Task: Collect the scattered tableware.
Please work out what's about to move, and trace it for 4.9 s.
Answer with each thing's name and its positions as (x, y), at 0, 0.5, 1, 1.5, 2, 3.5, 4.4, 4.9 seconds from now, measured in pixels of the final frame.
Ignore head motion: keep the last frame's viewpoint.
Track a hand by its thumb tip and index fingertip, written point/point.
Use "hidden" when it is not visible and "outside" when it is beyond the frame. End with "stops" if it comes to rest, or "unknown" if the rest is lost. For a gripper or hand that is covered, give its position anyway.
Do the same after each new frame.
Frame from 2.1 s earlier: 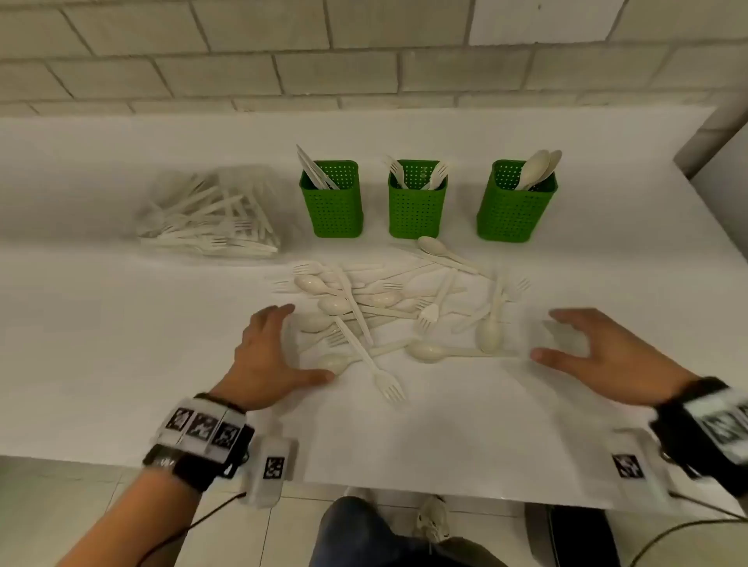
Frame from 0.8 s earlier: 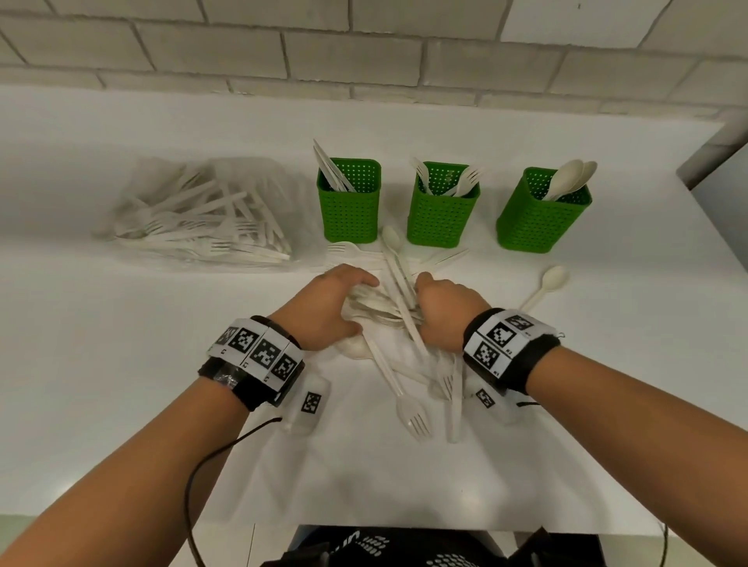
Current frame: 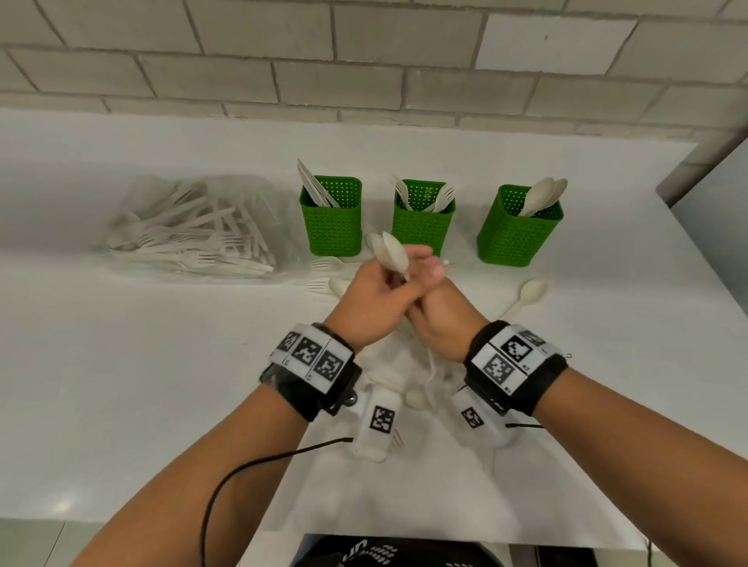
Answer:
bunch of white plastic cutlery: (392, 263) (387, 304) (417, 384) (377, 330) (363, 351) (399, 289) (350, 317) (366, 304)
left hand: (436, 276)/(430, 257) (406, 291)/(408, 313) (407, 435)/(413, 382) (375, 379)/(368, 347) (320, 365)/(313, 353) (427, 303)/(410, 308) (345, 363)/(324, 330) (361, 325)/(354, 304)
right hand: (393, 289)/(377, 270) (471, 375)/(478, 347) (455, 395)/(469, 371) (469, 370)/(472, 357) (410, 392)/(421, 355) (405, 295)/(413, 294) (434, 307)/(472, 297) (371, 340)/(413, 275)

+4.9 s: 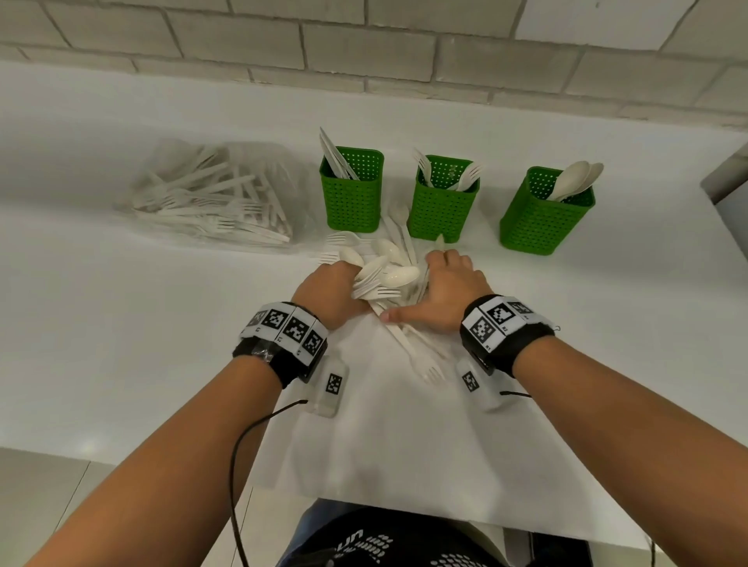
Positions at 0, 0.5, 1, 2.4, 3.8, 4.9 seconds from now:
bunch of white plastic cutlery: (380, 281) (352, 239) (392, 245) (403, 259) (316, 252) (379, 209)
left hand: (373, 302)/(367, 280) (383, 259)/(368, 253) (434, 291)/(418, 254) (423, 280)/(413, 253) (342, 259)/(337, 254) (417, 219)/(410, 205)
right hand: (381, 317)/(430, 255) (419, 299)/(429, 282) (433, 227)/(444, 247) (405, 294)/(396, 267) (364, 315)/(381, 232) (418, 238)/(448, 236)

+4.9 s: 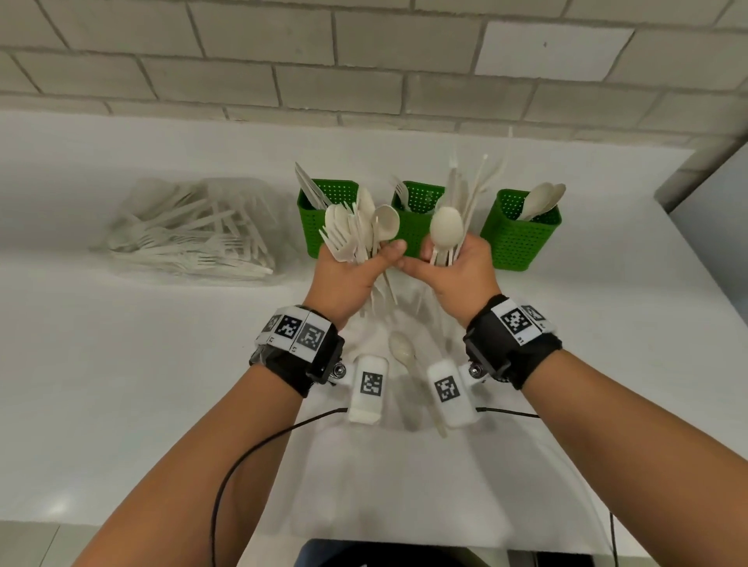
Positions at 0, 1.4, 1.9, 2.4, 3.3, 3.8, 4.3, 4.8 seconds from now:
bunch of white plastic cutlery: (360, 240) (384, 242) (331, 245) (362, 263) (322, 279) (295, 279) (216, 290) (219, 292)
left hand: (398, 247)/(389, 234) (409, 254)/(403, 227) (367, 263)/(353, 254) (390, 288)/(385, 255) (344, 270)/(348, 275) (328, 292)/(322, 281) (253, 307)/(246, 300) (255, 303)/(247, 299)
right hand: (399, 264)/(428, 261) (372, 307)/(378, 248) (404, 330)/(381, 324) (398, 284)/(390, 277) (423, 316)/(425, 311) (386, 291)/(362, 283) (367, 322)/(360, 328) (272, 404)/(314, 348)

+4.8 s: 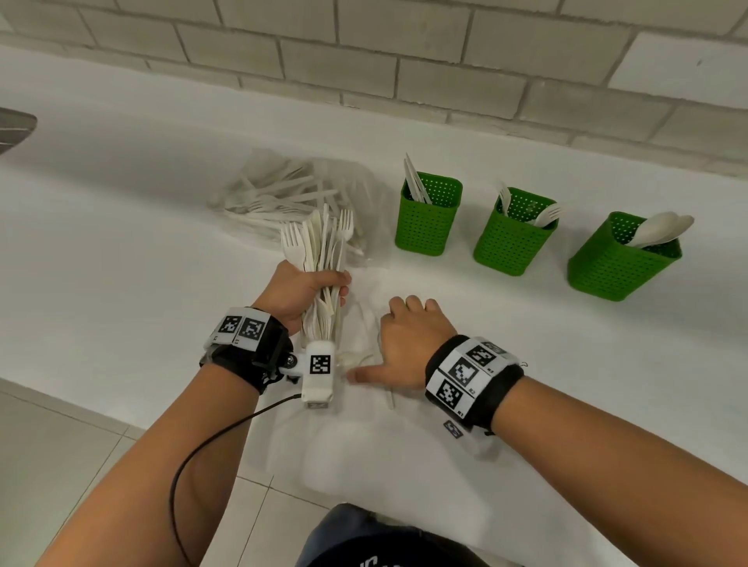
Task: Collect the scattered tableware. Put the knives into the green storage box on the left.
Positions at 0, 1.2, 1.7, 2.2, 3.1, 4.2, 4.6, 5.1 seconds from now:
bunch of white plastic cutlery: (320, 263) (494, 266) (497, 266) (476, 256) (465, 257) (457, 263) (466, 261) (446, 265)
second bunch of white plastic cutlery: hidden hidden hidden hidden (512, 254) (547, 239) (525, 230) (560, 226)
left hand: (349, 279)/(342, 274) (517, 296)/(518, 262) (507, 312)/(512, 279) (503, 294)/(509, 256) (497, 276)/(496, 258) (490, 286)/(496, 270) (491, 289)/(504, 275) (473, 290)/(477, 276)
right hand: (351, 376)/(391, 333) (462, 335)/(468, 293) (469, 319)/(480, 276) (460, 305)/(472, 271) (478, 297)/(490, 291) (513, 242)/(503, 257) (481, 256)/(489, 280) (507, 266)/(526, 233)

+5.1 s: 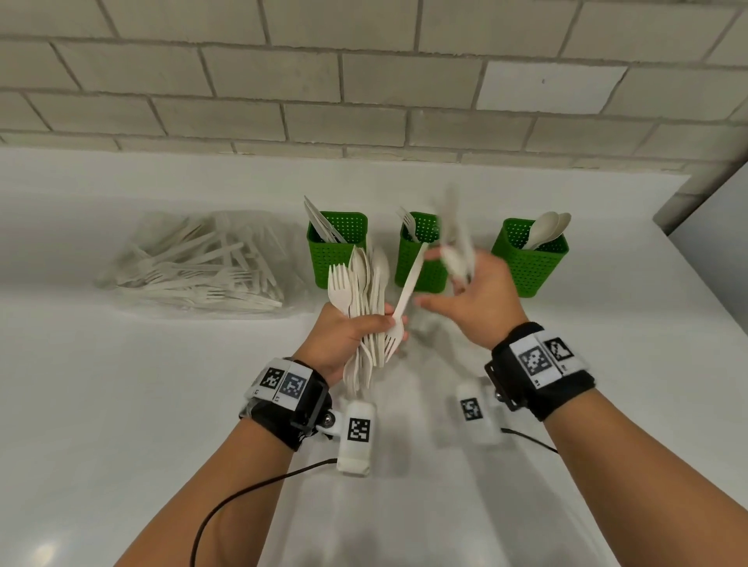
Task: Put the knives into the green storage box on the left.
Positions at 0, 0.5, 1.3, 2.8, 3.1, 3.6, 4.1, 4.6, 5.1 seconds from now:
bunch of white plastic cutlery: (362, 304) (367, 300) (366, 297) (348, 299) (354, 310) (329, 291) (361, 302) (370, 305) (351, 307)
second bunch of white plastic cutlery: (456, 248) (433, 259) (436, 258) (487, 227) (395, 322) (446, 298) (433, 265) (429, 257) (461, 247)
left hand: (393, 323)/(394, 308) (403, 321)/(402, 305) (403, 316)/(407, 300) (380, 314)/(385, 311) (380, 324)/(384, 303) (362, 303)/(372, 294) (401, 322)/(403, 310) (412, 325)/(413, 326) (393, 303)/(403, 302)
right hand: (418, 294)/(429, 259) (405, 277)/(412, 299) (402, 270)/(410, 294) (425, 269)/(449, 239) (420, 322)/(427, 322) (412, 326)/(420, 322) (393, 287)/(400, 303) (381, 289)/(402, 298) (423, 247)/(418, 249)

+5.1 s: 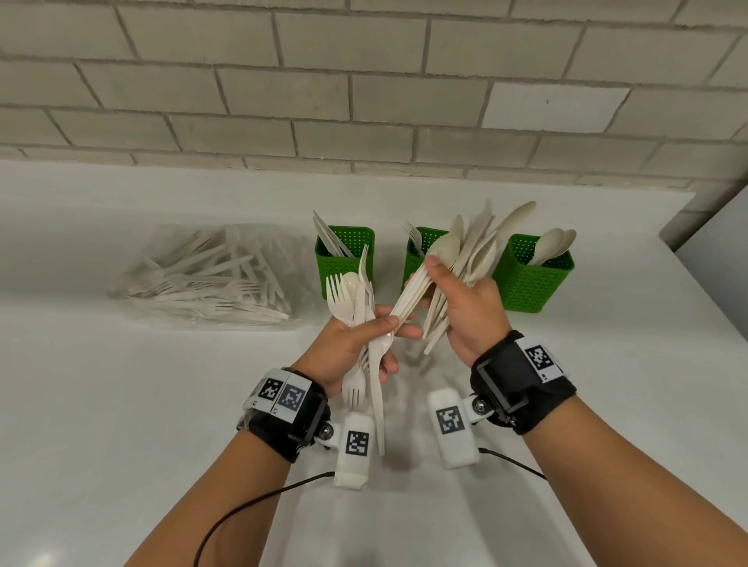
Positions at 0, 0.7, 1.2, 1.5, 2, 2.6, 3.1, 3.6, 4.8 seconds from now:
bunch of white plastic cutlery: (358, 321) (366, 325) (342, 301) (354, 290) (353, 295) (378, 319) (359, 313) (357, 307) (402, 332)
second bunch of white plastic cutlery: (467, 263) (415, 304) (435, 297) (418, 296) (450, 282) (433, 287) (473, 264) (480, 270) hidden
left hand: (400, 318)/(410, 316) (406, 338)/(415, 321) (369, 270)/(377, 284) (377, 265)/(386, 283) (376, 290)/(389, 282) (411, 323)/(412, 328) (398, 320)/(415, 307) (379, 321)/(398, 305) (418, 371)/(414, 328)
right hand: (430, 263)/(424, 264) (425, 315)/(433, 310) (398, 332)/(410, 333) (376, 329)/(380, 305) (406, 304)/(415, 292) (390, 299)/(387, 291) (428, 265)/(426, 267) (440, 280)/(448, 273) (387, 373)/(373, 334)

